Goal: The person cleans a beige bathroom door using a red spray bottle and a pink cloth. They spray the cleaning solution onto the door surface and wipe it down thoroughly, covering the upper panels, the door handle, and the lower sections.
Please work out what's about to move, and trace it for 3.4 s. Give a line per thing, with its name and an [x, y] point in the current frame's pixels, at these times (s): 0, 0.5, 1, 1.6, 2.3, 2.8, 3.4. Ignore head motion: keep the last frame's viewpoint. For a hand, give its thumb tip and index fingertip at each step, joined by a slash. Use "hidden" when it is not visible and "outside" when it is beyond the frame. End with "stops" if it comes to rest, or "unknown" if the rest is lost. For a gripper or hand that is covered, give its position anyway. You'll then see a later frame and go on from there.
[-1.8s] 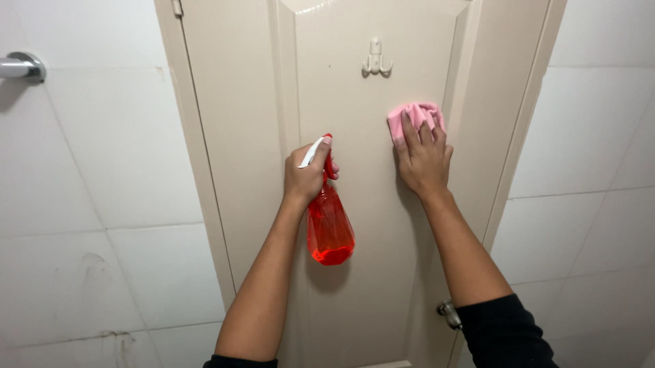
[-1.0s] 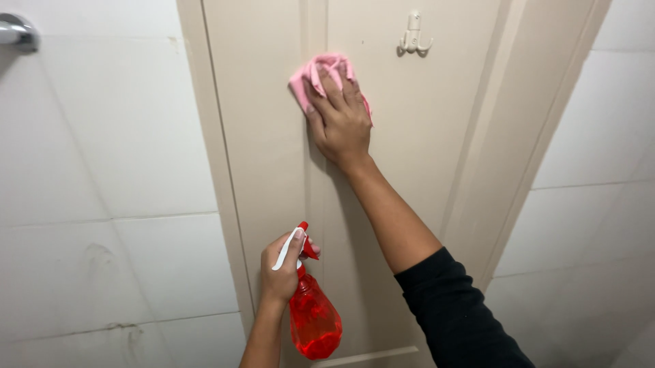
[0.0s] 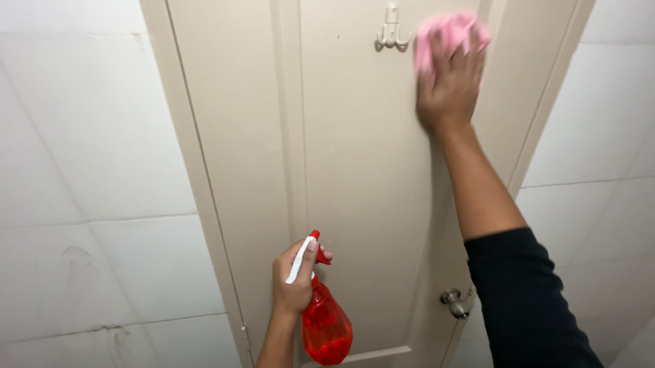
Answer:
red spray bottle: [324, 314] [318, 314] [304, 318] [328, 291] [292, 310] [294, 318] [311, 321]
pink cloth: [451, 43] [412, 128] [355, 131] [424, 155] [407, 139] [406, 178] [398, 222]
left hand: [312, 240]/[323, 251] [313, 246]/[323, 255] [296, 248]/[310, 257] [313, 221]/[328, 226] [305, 238]/[309, 254] [304, 245]/[312, 254] [323, 253]/[329, 260]
right hand: [425, 65]/[433, 29] [394, 146]/[394, 121] [337, 148]/[335, 126] [402, 170]/[408, 146] [371, 135]/[390, 109] [374, 174]/[381, 156] [389, 198]/[415, 183]

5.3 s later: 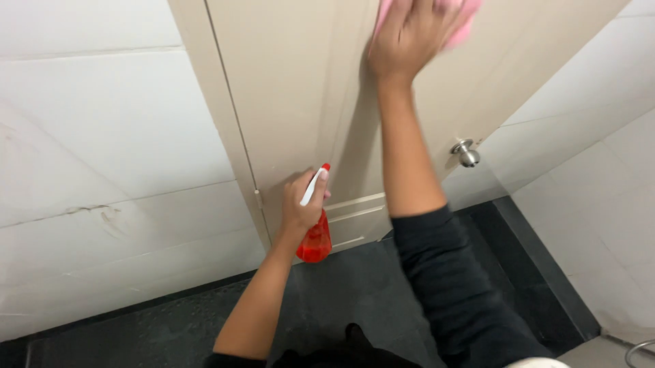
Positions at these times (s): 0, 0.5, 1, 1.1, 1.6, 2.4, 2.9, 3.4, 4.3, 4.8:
red spray bottle: [315, 229] [300, 228] [305, 264] [295, 276] [312, 227] [323, 178] [344, 172] [326, 151] [322, 123] [293, 56]
pink cloth: hidden [356, 183] [379, 116] [348, 188] [372, 152] [368, 129] outside hidden hidden hidden
left hand: [324, 171]/[324, 185] [317, 170]/[317, 175] [309, 207]/[311, 215] [299, 218]/[301, 226] [330, 164]/[330, 167] [348, 74]/[338, 103] [355, 55]/[352, 95] [330, 8]/[351, 50] [338, 0]/[347, 51] unknown

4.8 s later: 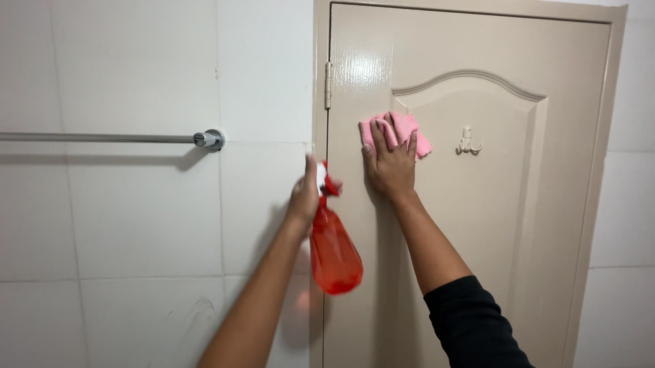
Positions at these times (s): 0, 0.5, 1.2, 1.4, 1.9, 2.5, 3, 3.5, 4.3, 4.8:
red spray bottle: [332, 240] [318, 213] [318, 230] [316, 235] [325, 238] [305, 271] [312, 276] [304, 329] [301, 337] [371, 359]
pink cloth: [395, 133] [403, 134] [349, 115] [397, 96] [380, 175] [394, 178] [355, 257] [371, 167] [357, 302] outside
left hand: [306, 159]/[336, 186] [323, 128]/[327, 159] [306, 148]/[321, 176] [309, 150]/[324, 179] [327, 156]/[338, 180] [302, 186]/[314, 213] [317, 197]/[328, 219] [314, 250]/[322, 282] [313, 276]/[315, 289] [376, 302]/[369, 307]
right hand: [366, 146]/[373, 120] [374, 133]/[394, 112] [333, 123]/[326, 103] [366, 108]/[372, 86] [364, 195]/[359, 177] [368, 201]/[363, 184] [344, 279]/[342, 267] [342, 185]/[352, 164] [330, 318]/[334, 298] outside

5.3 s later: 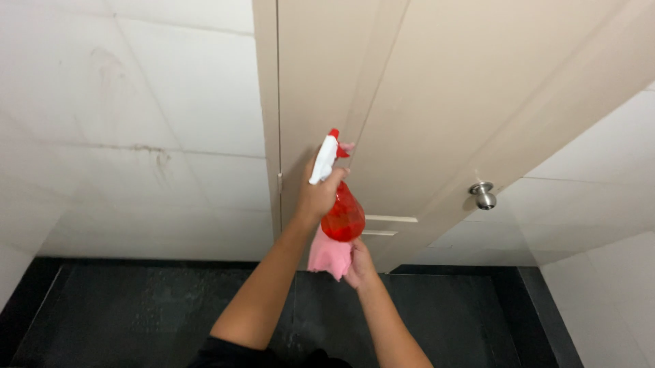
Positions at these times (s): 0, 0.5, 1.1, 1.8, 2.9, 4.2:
red spray bottle: [341, 204] [302, 208] [287, 212] [274, 216] [248, 242] [267, 228]
pink cloth: [331, 255] [451, 68] [373, 163] [380, 59] [320, 159] [328, 200]
left hand: [344, 167]/[342, 139] [309, 174]/[309, 166] [301, 179]/[304, 174] [284, 170]/[287, 181] [256, 203]/[259, 214] [285, 195]/[283, 203]
right hand: [347, 230]/[336, 220] [463, 66]/[497, 45] [370, 157]/[387, 158] [346, 42]/[367, 30] [297, 150]/[323, 143] [353, 200]/[338, 185]

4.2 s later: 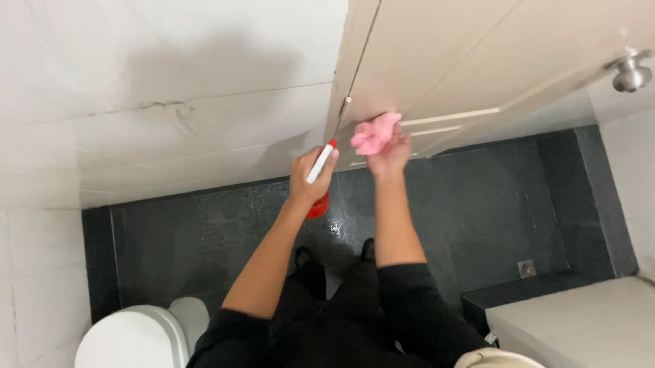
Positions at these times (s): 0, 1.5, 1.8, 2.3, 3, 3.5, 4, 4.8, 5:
red spray bottle: [319, 196] [294, 242] [301, 246] [299, 240] [297, 232] [297, 239] [282, 235] [402, 175] [409, 184]
pink cloth: [376, 134] [384, 124] [383, 109] [379, 122] [407, 127] [410, 120] [427, 131] [450, 132] [463, 154]
left hand: [336, 151]/[330, 158] [310, 206]/[304, 213] [312, 209]/[307, 215] [311, 209]/[305, 212] [309, 205]/[305, 202] [307, 222]/[307, 215] [303, 228]/[302, 215] [425, 165]/[418, 157] [443, 158]/[429, 157]
right hand: [411, 130]/[388, 112] [378, 116]/[390, 119] [390, 118]/[384, 100] [391, 120]/[383, 114] [435, 117]/[404, 107] [411, 127]/[426, 119] [432, 141]/[438, 120] [455, 144]/[466, 130] [476, 163]/[469, 144]

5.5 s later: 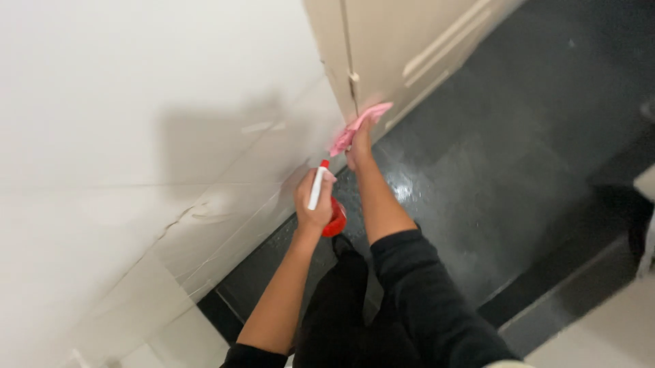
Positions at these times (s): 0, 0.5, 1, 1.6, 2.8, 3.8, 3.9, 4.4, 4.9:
red spray bottle: [330, 206] [332, 214] [325, 219] [329, 218] [336, 196] [335, 204] [341, 210] [326, 227] [391, 204]
pink cloth: [358, 126] [389, 35] [373, 187] [395, 205] [360, 127] [439, 39] [436, 48] [347, 157] [457, 264]
left hand: [327, 175]/[330, 178] [329, 180]/[333, 185] [333, 186]/[335, 183] [334, 175]/[326, 182] [343, 171]/[334, 174] [334, 185]/[330, 190] [337, 188]/[333, 192] [333, 204]/[332, 202] [404, 174]/[406, 170]
right hand: [378, 108]/[372, 109] [394, 50]/[395, 34] [402, 168]/[374, 166] [408, 196]/[391, 192] [364, 125]/[360, 120] [464, 21]/[455, 17] [438, 49]/[435, 42] [366, 153]/[356, 145] [494, 260]/[464, 240]

